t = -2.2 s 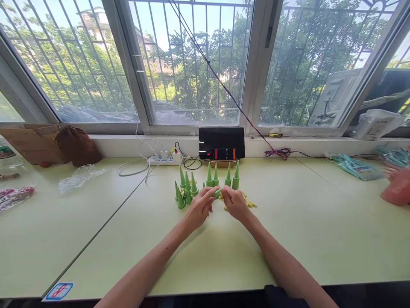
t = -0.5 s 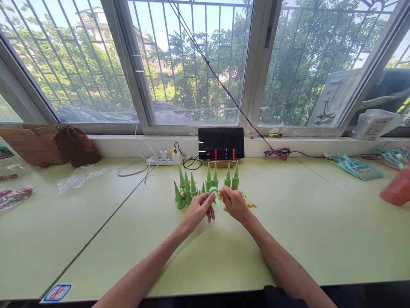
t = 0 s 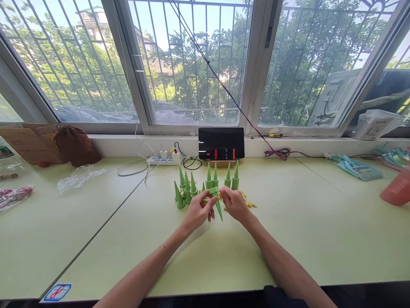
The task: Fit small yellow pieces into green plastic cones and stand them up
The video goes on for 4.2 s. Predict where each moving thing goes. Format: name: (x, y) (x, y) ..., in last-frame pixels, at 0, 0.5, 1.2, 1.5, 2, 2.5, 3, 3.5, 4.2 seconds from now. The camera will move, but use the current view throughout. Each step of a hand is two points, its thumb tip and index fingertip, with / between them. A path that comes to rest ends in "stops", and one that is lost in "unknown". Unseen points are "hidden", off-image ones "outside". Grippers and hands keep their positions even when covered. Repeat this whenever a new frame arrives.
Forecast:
green plastic cone: (217, 200) (216, 194) (220, 190) (215, 195) (216, 198) (216, 191) (217, 191) (219, 195) (216, 196)
left hand: (219, 198)/(216, 201) (214, 199)/(218, 192) (213, 194)/(214, 196) (210, 189)/(220, 209) (214, 192)/(219, 206) (218, 197)/(216, 202) (216, 201)/(220, 195) (213, 199)/(222, 192) (216, 193)/(214, 206)

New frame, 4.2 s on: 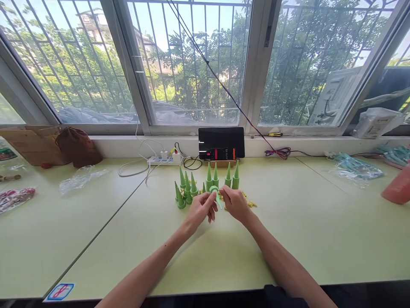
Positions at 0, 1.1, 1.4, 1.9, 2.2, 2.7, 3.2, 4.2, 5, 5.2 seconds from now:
left hand: (216, 193)/(215, 206) (221, 202)/(215, 203) (220, 199)/(216, 202) (216, 194)/(213, 190) (218, 196)/(216, 202) (218, 197)/(219, 202) (218, 197)/(218, 203) (218, 197)/(216, 201) (218, 197)/(216, 201) (218, 196)/(218, 195)
right hand: (222, 190)/(223, 200) (222, 190)/(225, 200) (221, 190)/(225, 201) (213, 199)/(220, 201) stops

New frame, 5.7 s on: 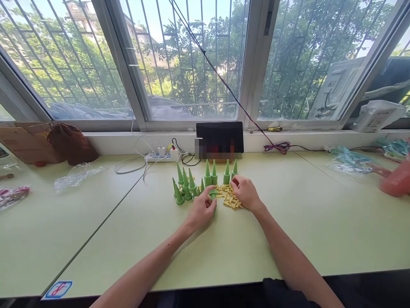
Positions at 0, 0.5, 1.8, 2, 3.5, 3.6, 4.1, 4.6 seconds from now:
green plastic cone: (212, 195) (214, 207) stops
left hand: (217, 200)/(217, 189) (215, 202)/(219, 196) (216, 201)/(219, 202) (217, 201)/(219, 201) (216, 202)/(218, 196) stops
right hand: (232, 182)/(233, 186) (227, 191)/(226, 192) (225, 196)/(227, 194) (225, 195)/(227, 194) (223, 194)/(221, 195) (223, 194)/(220, 194) (222, 196)/(220, 196) (225, 195)/(222, 197)

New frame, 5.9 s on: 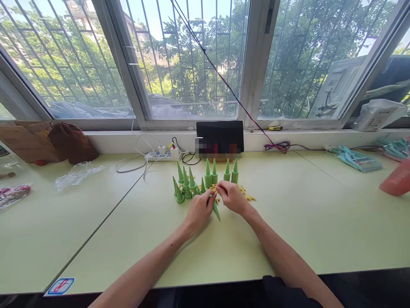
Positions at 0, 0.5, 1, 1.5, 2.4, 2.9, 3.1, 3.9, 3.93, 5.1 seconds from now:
green plastic cone: (215, 207) (215, 204) (215, 206) (215, 205) (213, 204) (210, 195) (210, 194) (211, 192) (211, 192) (210, 188)
left hand: (215, 195)/(216, 201) (217, 203)/(217, 194) (218, 207)/(218, 198) (219, 205)/(217, 198) (214, 208)/(219, 200) (214, 198)/(217, 187) (214, 196)/(216, 187) (214, 195)/(217, 185) (214, 195)/(217, 184) (214, 194)/(210, 178)
right hand: (219, 187)/(220, 194) (221, 182)/(221, 189) (222, 182)/(222, 189) (221, 182)/(221, 189) (221, 183)/(221, 189) (224, 180)/(223, 186) (224, 180)/(224, 187) (219, 184)/(218, 188) (219, 184)/(218, 188) (217, 186)/(215, 186)

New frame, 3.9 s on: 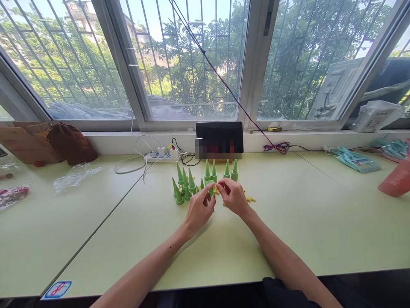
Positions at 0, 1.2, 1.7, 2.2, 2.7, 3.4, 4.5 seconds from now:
left hand: (214, 196)/(217, 185) (213, 195)/(210, 179) stops

